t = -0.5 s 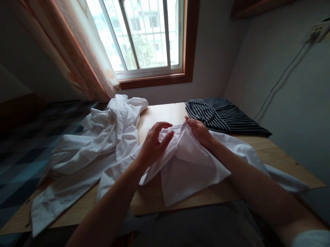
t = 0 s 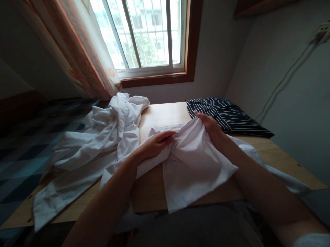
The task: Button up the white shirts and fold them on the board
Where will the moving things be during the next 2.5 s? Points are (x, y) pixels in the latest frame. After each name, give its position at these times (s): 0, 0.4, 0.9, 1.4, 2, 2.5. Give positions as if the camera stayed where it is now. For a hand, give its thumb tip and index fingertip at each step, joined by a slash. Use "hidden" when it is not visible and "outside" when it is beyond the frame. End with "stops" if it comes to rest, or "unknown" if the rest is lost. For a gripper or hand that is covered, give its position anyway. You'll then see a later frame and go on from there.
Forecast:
left hand: (174, 139)/(178, 136) (178, 140)/(179, 138) (175, 134)/(174, 137) (176, 137)/(178, 137) (176, 138)/(177, 137) (182, 144)/(186, 144)
right hand: (196, 112)/(193, 119) (188, 118)/(192, 116) (187, 145)/(190, 146) (199, 132)/(196, 134) (200, 129)/(200, 135) (187, 144)/(182, 136)

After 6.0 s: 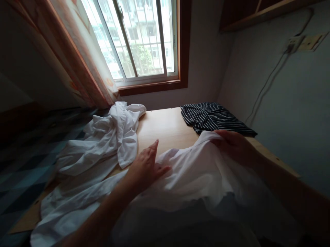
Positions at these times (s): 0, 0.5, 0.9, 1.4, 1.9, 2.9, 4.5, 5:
white shirt: (191, 189) (187, 191) (195, 168) (124, 134) (89, 117) (89, 140) stops
black shirt with white stripes: (215, 119) (215, 119) (215, 119) (215, 119) (215, 119) (216, 119) (175, 158) (176, 164)
left hand: (168, 165)/(162, 149) (179, 139)/(180, 132) (216, 210)/(184, 160) unknown
right hand: (211, 140)/(210, 144) (188, 138)/(177, 133) (189, 123)/(183, 133) (201, 125)/(201, 122) (203, 127)/(202, 124) (191, 124)/(193, 121) (214, 138)/(212, 140) unknown

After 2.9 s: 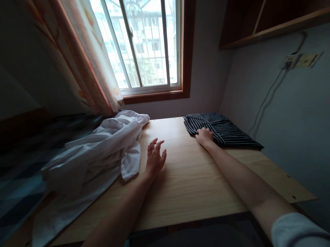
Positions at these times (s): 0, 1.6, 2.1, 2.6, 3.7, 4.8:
black shirt with white stripes: (221, 130) (180, 173) (181, 180) (182, 185) stops
left hand: (164, 150)/(163, 142) (139, 150)/(142, 149) unknown
right hand: (195, 134)/(196, 131) (220, 151)/(218, 153) unknown

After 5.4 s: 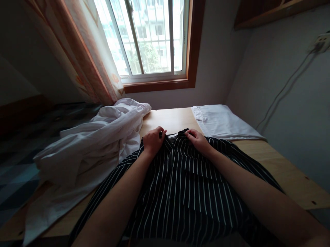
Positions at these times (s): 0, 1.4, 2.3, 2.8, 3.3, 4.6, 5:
black shirt with white stripes: (181, 184) (186, 181) (189, 178) (189, 178) (188, 179) (195, 175) (195, 175)
left hand: (166, 132)/(164, 133) (179, 141)/(176, 141) (178, 147)/(182, 148) (178, 152)/(184, 150) (178, 149)/(177, 148) (177, 159)/(180, 158) (175, 159)/(179, 155)
right hand: (185, 133)/(186, 136) (196, 124)/(196, 127) (207, 120)/(207, 122) unknown

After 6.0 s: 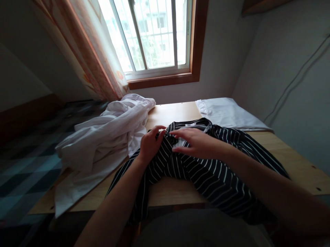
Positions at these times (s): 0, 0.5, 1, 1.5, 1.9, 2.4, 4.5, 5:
black shirt with white stripes: (197, 162) (194, 156) (196, 156) (197, 155) (196, 156) (197, 150) (205, 143) (200, 151)
left hand: (164, 132)/(165, 129) (166, 133)/(168, 127) (178, 143)/(181, 141) (180, 143)/(181, 140) (179, 140)/(179, 140) (178, 141)/(182, 137) (166, 130)/(167, 130) (169, 133)/(170, 133)
right hand: (175, 147)/(172, 138) (184, 135)/(187, 142) (185, 134)/(187, 141) (185, 136)/(186, 143) (185, 135)/(188, 142) (201, 121)/(198, 128) (243, 105)/(230, 112) (193, 134)/(187, 127)

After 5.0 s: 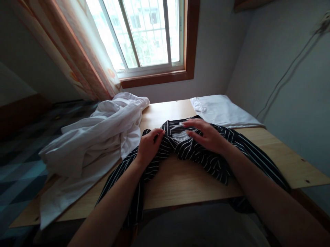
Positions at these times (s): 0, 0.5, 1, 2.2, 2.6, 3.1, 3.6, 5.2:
black shirt with white stripes: (195, 150) (193, 148) (190, 149) (188, 151) (189, 158) (189, 155) (195, 185) (199, 169)
left hand: (163, 133)/(164, 133) (162, 138)/(166, 137) (177, 143)/(180, 142) (177, 142)/(179, 142) (161, 133)/(159, 133) (161, 139)/(158, 135) (174, 150)/(173, 148) (221, 195)/(215, 177)
right hand: (188, 133)/(181, 126) (184, 135)/(181, 139) (181, 134)/(180, 138) (183, 132)/(183, 138) (189, 144)/(182, 148) (194, 134)/(199, 128) (200, 144)/(202, 144) (208, 105)/(204, 99)

